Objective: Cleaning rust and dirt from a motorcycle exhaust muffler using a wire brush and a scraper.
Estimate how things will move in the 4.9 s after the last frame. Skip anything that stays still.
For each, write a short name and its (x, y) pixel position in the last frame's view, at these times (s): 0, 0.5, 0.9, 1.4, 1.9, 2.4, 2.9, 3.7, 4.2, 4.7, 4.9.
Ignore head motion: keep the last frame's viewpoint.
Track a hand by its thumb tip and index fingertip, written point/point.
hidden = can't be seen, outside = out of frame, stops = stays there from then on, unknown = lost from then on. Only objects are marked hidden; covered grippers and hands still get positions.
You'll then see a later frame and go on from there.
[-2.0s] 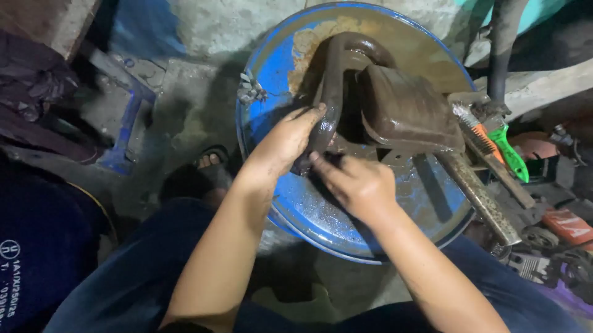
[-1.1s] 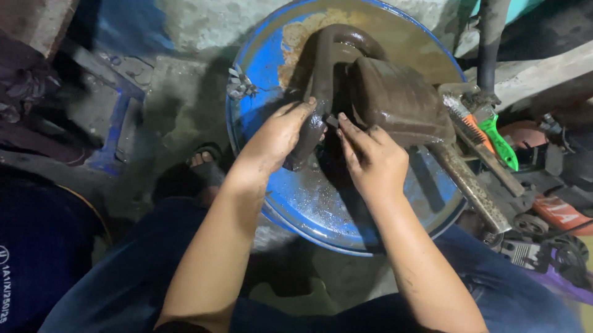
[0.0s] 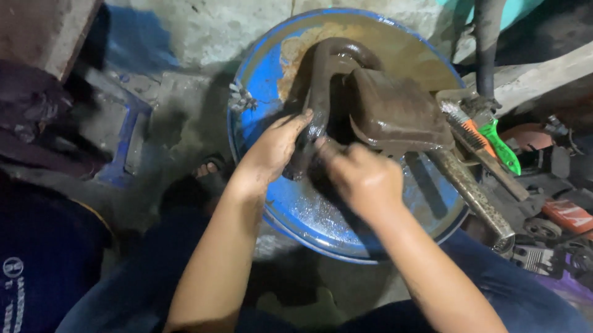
wooden-handled wire brush: (489, 159) (489, 159) (489, 159) (489, 159) (489, 159) (489, 159) (493, 158) (476, 146) (477, 149) (490, 147) (485, 157)
small dark scraper piece: hidden hidden hidden hidden (322, 137) (367, 130) hidden hidden hidden hidden hidden
left hand: (312, 111)/(320, 113) (307, 111)/(312, 115) (311, 107)/(319, 113) (312, 114)/(316, 114) (316, 110)/(322, 115) (317, 108)/(328, 119) (306, 112)/(301, 113) (305, 116)/(302, 120) (313, 111)/(309, 114) (314, 112)/(312, 120) (308, 112)/(311, 121)
right hand: (332, 166)/(325, 151) (334, 158)/(326, 144) (327, 168)/(317, 154) (320, 179)/(311, 166) (337, 153)/(332, 139) (388, 161)/(384, 138) (493, 159)/(500, 160) (461, 164)/(460, 157) (490, 172)/(485, 158) (505, 178)/(506, 145) (496, 171)/(490, 157)

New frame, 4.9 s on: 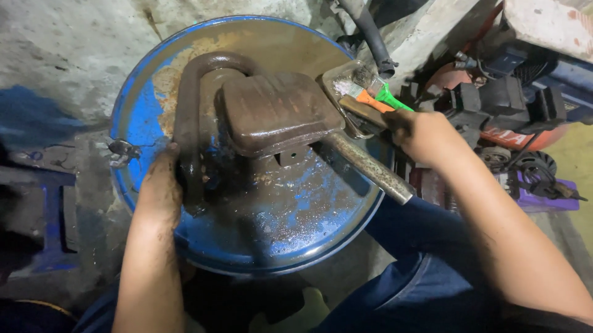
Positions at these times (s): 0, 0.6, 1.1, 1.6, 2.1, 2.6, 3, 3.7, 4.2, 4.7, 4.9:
wooden-handled wire brush: (387, 121) (358, 133) (346, 135) (342, 138) (350, 134) (356, 132) (343, 132) (360, 128) (355, 129) (339, 133) (347, 131)
left hand: (181, 145)/(196, 150) (176, 144)/(192, 140) (175, 144)/(189, 138) (180, 140)/(187, 139) (178, 140)/(191, 138) (176, 143)/(196, 142) (176, 143)/(195, 138) (178, 139)/(187, 140) (178, 140)/(189, 139) (173, 142)/(190, 136) (177, 143)/(193, 136)
right hand: (399, 132)/(392, 119) (376, 144)/(379, 123) (362, 138)/(363, 117) (363, 140)/(366, 127) (369, 136)/(371, 126) (370, 134)/(371, 117) (356, 137)/(357, 116) (377, 129)/(375, 118) (375, 130)/(375, 121) (354, 135)/(352, 116) (360, 134)/(361, 116)

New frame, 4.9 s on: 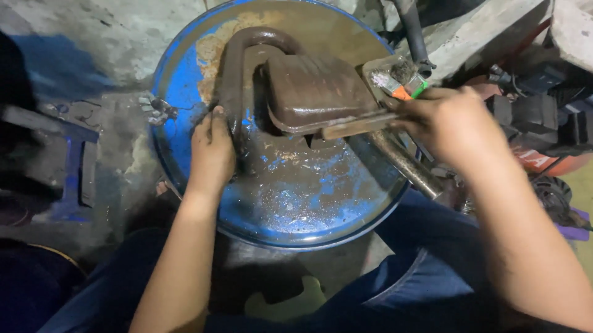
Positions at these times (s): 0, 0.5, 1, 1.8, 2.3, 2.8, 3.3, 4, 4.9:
wooden-handled wire brush: (383, 122) (386, 123) (392, 122) (355, 129) (349, 128) (354, 128) (362, 125) stops
right hand: (396, 127)/(399, 109) (399, 126)/(400, 105) (412, 123)/(415, 114) (367, 133)/(367, 115) (357, 131)/(365, 116) (368, 129)/(372, 118) (373, 130)/(376, 120) (378, 128)/(383, 110) (377, 128)/(384, 118)

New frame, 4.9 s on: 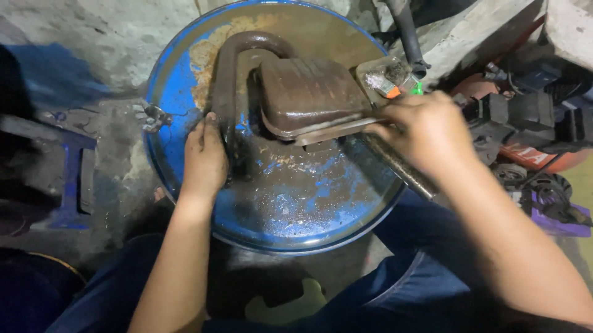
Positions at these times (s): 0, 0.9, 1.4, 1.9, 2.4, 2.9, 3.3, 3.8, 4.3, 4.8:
wooden-handled wire brush: (358, 127) (350, 133) (448, 100) (432, 126) (418, 122) (418, 121) (432, 118) (370, 130) (337, 145) (311, 150)
left hand: (214, 109)/(221, 113) (215, 108)/(221, 115) (208, 114)/(223, 114) (203, 115)/(220, 118) (217, 102)/(210, 110) (217, 103)/(214, 111) (204, 116)/(220, 121) (205, 115)/(222, 118) (207, 113)/(221, 112) (212, 114)/(226, 116)
right hand: (371, 129)/(377, 119) (361, 134)/(369, 124) (461, 123)/(460, 93) (441, 137)/(441, 120) (427, 138)/(418, 122) (423, 134)/(412, 120) (447, 123)/(433, 115) (393, 155)/(374, 126) (366, 162)/(333, 135) (344, 174)/(309, 142)

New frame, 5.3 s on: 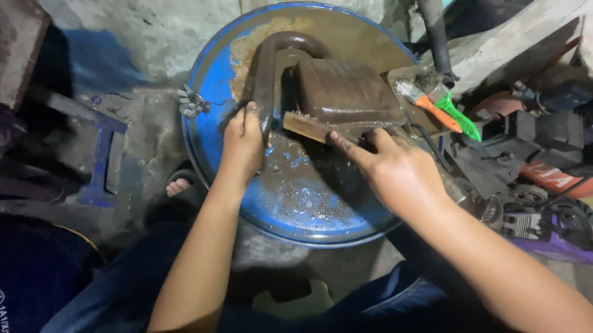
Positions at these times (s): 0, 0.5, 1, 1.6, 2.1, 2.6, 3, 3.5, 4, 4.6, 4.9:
wooden-handled wire brush: (335, 138) (333, 141) (334, 154) (344, 161) (335, 154) (346, 151) (334, 146) (338, 149) (343, 149) (336, 135) (353, 150)
right hand: (374, 157)/(336, 135) (372, 171)/(334, 140) (379, 190)/(334, 153) (386, 193)/(347, 156) (380, 189)/(333, 151) (369, 181)/(344, 144) (378, 176)/(333, 140) (384, 181)/(339, 143) (361, 177)/(340, 142) (352, 164)/(337, 129) (369, 178)/(357, 155)

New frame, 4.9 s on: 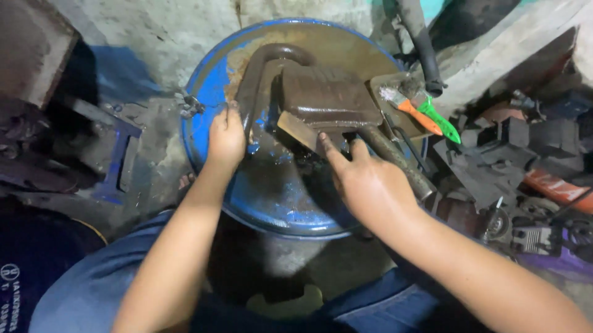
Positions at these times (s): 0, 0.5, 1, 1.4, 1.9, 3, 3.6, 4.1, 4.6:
wooden-handled wire brush: (324, 145) (387, 142) (434, 132) (424, 130) (430, 133) (275, 150) (277, 172) (280, 179) (281, 180)
left hand: (234, 102)/(241, 111) (245, 110)/(232, 110) (231, 121)/(232, 114) (227, 127)/(234, 126) (228, 140)/(229, 136) (218, 117)/(241, 140) (214, 109)/(245, 129) (211, 110)/(248, 129) (216, 113)/(250, 131)
right hand: (339, 172)/(328, 150) (402, 174)/(401, 125) (451, 148)/(446, 133) (435, 144)/(432, 141) (442, 154)/(439, 137) (293, 175)/(278, 149) (302, 187)/(286, 176) (305, 195)/(282, 174) (306, 198)/(283, 175)

